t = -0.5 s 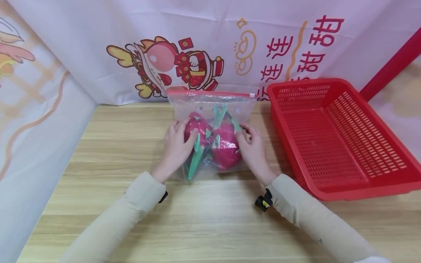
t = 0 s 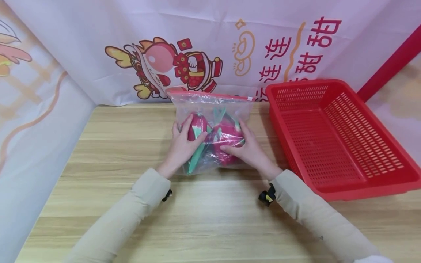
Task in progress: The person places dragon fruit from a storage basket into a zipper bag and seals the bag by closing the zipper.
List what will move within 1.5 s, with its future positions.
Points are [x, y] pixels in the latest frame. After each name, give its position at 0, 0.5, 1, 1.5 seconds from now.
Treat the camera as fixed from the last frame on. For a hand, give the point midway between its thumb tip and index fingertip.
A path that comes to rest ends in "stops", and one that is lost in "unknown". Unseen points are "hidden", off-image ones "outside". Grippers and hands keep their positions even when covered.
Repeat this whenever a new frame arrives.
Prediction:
clear zipper bag with dragon fruit: [210, 132] [209, 132] [189, 127] [177, 126]
left hand: [196, 122] [194, 126] [173, 123] [159, 119]
right hand: [226, 129] [224, 134] [204, 127] [192, 126]

